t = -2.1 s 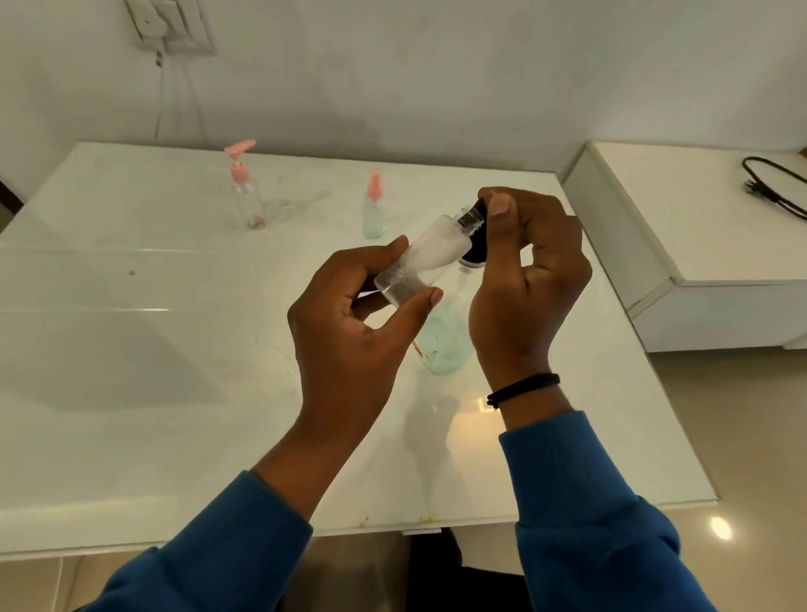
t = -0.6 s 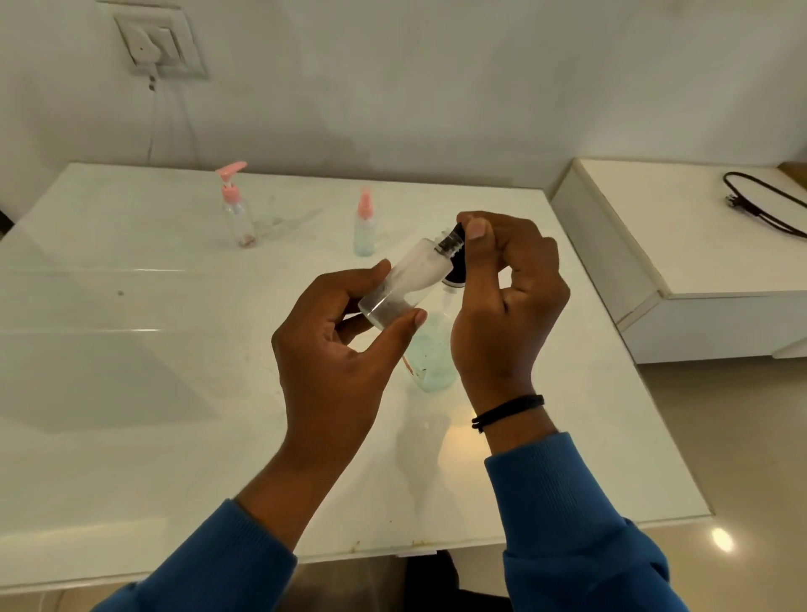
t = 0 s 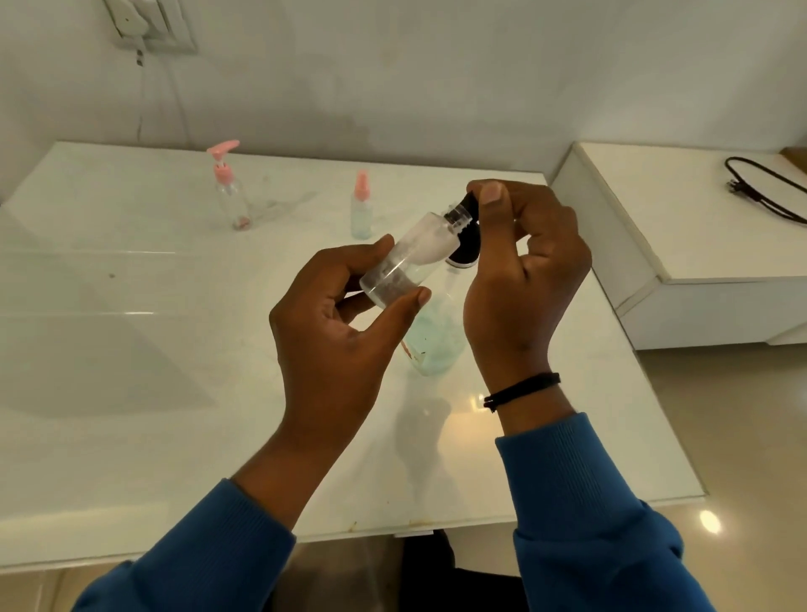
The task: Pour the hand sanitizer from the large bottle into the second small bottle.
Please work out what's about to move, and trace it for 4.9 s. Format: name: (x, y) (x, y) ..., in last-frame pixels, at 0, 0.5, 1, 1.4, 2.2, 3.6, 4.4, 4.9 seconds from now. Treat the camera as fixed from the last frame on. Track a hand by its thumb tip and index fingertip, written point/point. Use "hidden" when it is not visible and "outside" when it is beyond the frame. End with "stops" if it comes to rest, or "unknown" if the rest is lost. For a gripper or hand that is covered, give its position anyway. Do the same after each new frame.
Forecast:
small clear spray bottle: (410, 259) (408, 259) (408, 260) (407, 256) (406, 256) (399, 258) (353, 244) (232, 212)
left hand: (418, 289)/(381, 247) (419, 287)/(381, 247) (418, 289)/(383, 248) (419, 285)/(383, 243) (413, 284)/(382, 244) (401, 285)/(373, 245) (368, 279)/(330, 248) (269, 239)/(215, 222)
right hand: (501, 194)/(479, 203) (492, 202)/(470, 206) (494, 200)/(469, 202) (496, 188)/(478, 195) (500, 184)/(480, 195) (503, 186)/(483, 201) (501, 184)/(481, 195) (426, 209)/(423, 190)

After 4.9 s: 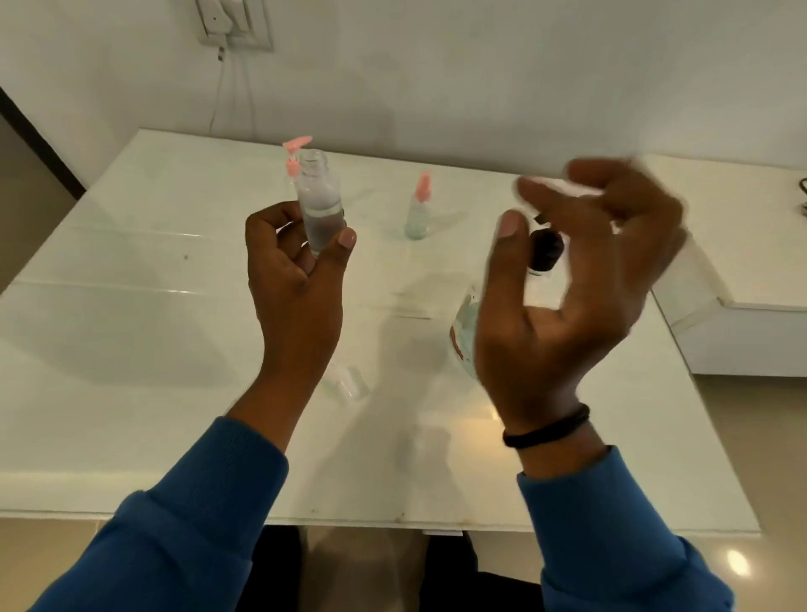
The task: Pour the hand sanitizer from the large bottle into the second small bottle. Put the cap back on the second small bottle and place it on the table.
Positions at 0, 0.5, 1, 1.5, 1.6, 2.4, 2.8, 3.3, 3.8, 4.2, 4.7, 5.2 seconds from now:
small clear spray bottle: (320, 206) (287, 204) (307, 213) (274, 169) (258, 108) hidden hidden hidden hidden hidden hidden hidden
white spray cap with tube: (349, 382) (355, 362) (363, 338) (372, 307) (396, 288) hidden hidden hidden hidden hidden hidden hidden
left hand: (352, 234)/(303, 214) (316, 222)/(275, 192) (335, 229)/(295, 198) (317, 185)/(273, 156) (304, 127)/(252, 88) unknown
right hand: (528, 217)/(525, 198) (323, 372)/(329, 336) (336, 377)/(325, 344) (358, 295)/(347, 242) (377, 262)/(366, 209) unknown

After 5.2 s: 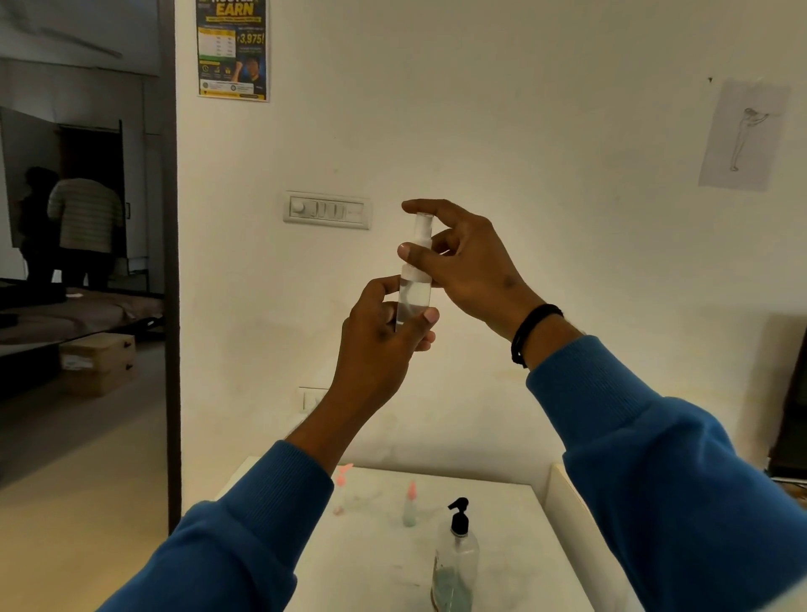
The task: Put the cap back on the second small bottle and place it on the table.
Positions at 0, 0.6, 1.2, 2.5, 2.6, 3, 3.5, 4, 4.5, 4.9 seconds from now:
small clear spray bottle: (414, 294) (417, 301) (420, 301) (419, 303) (419, 303) (419, 305) (421, 309) (422, 313) stops
white spray cap with tube: (421, 236) (426, 244) (430, 244) (427, 241) (426, 241) (427, 247) (429, 252) (429, 257) stops
left hand: (431, 304)/(406, 283) (436, 310)/(409, 290) (439, 311)/(410, 291) (438, 313)/(407, 291) (438, 314)/(407, 292) (437, 316)/(406, 295) (441, 319)/(408, 295) (441, 324)/(409, 301) stops
right hand: (401, 242)/(405, 203) (404, 252)/(410, 219) (409, 248)/(415, 217) (420, 249)/(424, 218) (417, 250)/(425, 220) (414, 253)/(425, 225) (414, 253)/(428, 232) (411, 261)/(428, 237) (419, 264)/(430, 236) (432, 268)/(431, 241)

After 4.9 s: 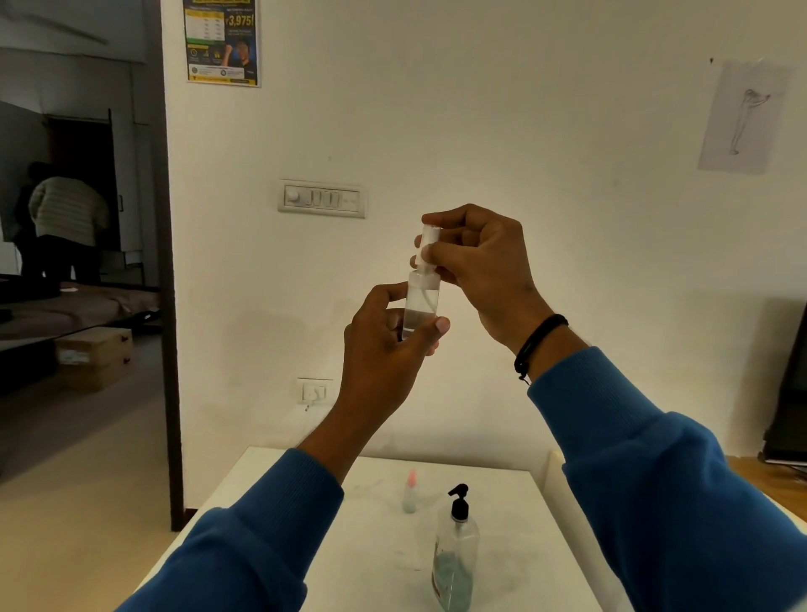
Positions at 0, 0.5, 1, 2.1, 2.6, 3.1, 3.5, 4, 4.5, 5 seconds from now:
small clear spray bottle: (422, 302) (427, 306) (429, 307) (432, 319) (426, 321) (415, 322) (417, 320) (405, 335) (393, 377) (372, 457)
white spray cap with tube: (429, 246) (432, 252) (435, 253) (439, 267) (434, 270) (420, 270) (430, 272) (410, 291) (393, 339) (372, 435)
left hand: (443, 314)/(408, 289) (447, 316)/(413, 291) (451, 317)/(416, 292) (453, 328)/(419, 303) (445, 332)/(414, 306) (436, 332)/(405, 310) (430, 327)/(406, 307) (423, 343)/(394, 324) (411, 383)/(387, 370) (381, 470)/(372, 458)
right hand: (429, 253)/(428, 225) (430, 243)/(430, 230) (420, 247)/(430, 230) (415, 266)/(435, 246) (413, 275)/(428, 251) (415, 283)/(418, 251) (419, 275)/(430, 253) (401, 301)/(409, 271) (390, 345)/(398, 319) (368, 449)/(372, 440)

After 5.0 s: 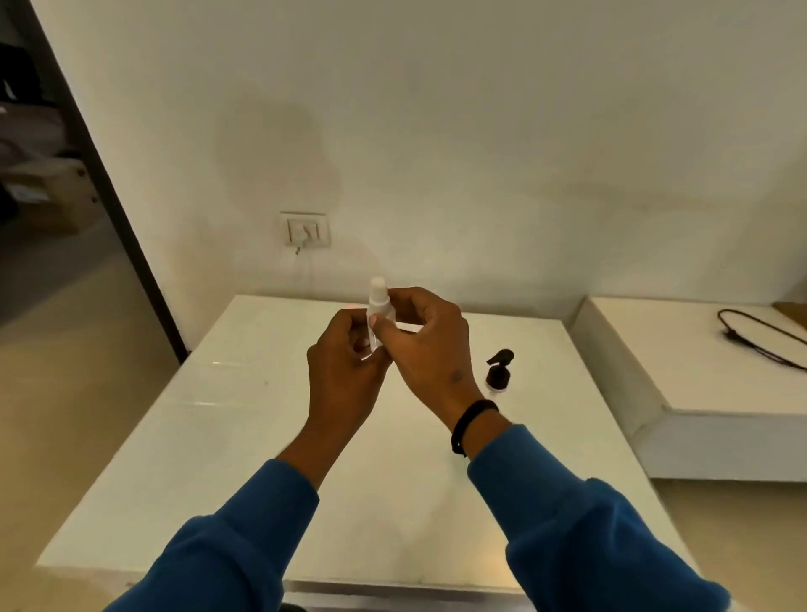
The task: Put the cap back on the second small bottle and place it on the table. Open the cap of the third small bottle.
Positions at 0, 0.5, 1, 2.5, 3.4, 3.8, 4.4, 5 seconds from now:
small clear spray bottle: (381, 323) (378, 357) (383, 348) stops
white spray cap with tube: (378, 291) (377, 343) (382, 335) stops
small clear pump bottle: (345, 342) (345, 342) (345, 342) (345, 342) (344, 338) (342, 351) (340, 240) outside
pink pump cap: hidden (346, 316) (346, 316) (346, 316) (346, 316) (343, 324) (341, 162) hidden
left hand: (394, 337)/(380, 322) (380, 359)/(380, 357) (375, 351)/(378, 351) (328, 369)/(333, 358) (336, 340)/(341, 334) (335, 354)/(338, 343) (349, 231)/(327, 205) outside
right hand: (373, 311)/(378, 298) (375, 366)/(380, 350) (382, 355)/(386, 342) (336, 371)/(354, 355) (336, 345)/(350, 328) (331, 356)/(347, 333) (333, 201)/(350, 189) unknown

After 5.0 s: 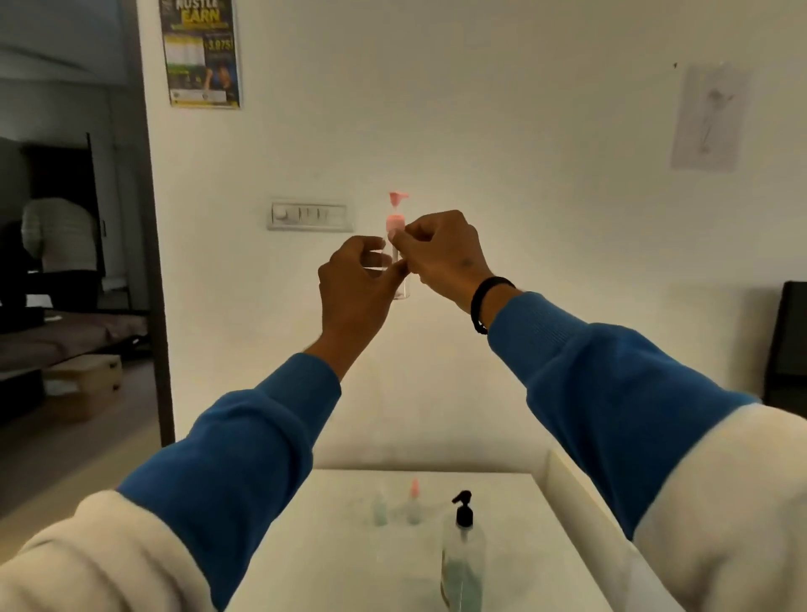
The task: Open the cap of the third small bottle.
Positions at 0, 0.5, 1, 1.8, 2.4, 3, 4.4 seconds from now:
small clear pump bottle: (397, 265) (405, 260) (416, 261) (414, 283) (419, 293) (422, 296) (417, 303)
pink pump cap: (396, 212) (405, 208) (418, 208) (420, 228) (422, 237) (422, 241) (419, 253)
left hand: (410, 255)/(381, 241) (422, 248)/(390, 236) (429, 250)/(398, 238) (428, 272)/(405, 265) (428, 281)/(409, 274) (432, 283)/(410, 276) (428, 290)/(406, 281)
right hand: (394, 228)/(400, 253) (400, 216)/(413, 247) (401, 212)/(429, 224) (398, 235)/(426, 238) (405, 249)/(426, 255) (407, 248)/(426, 253) (412, 257)/(414, 237)

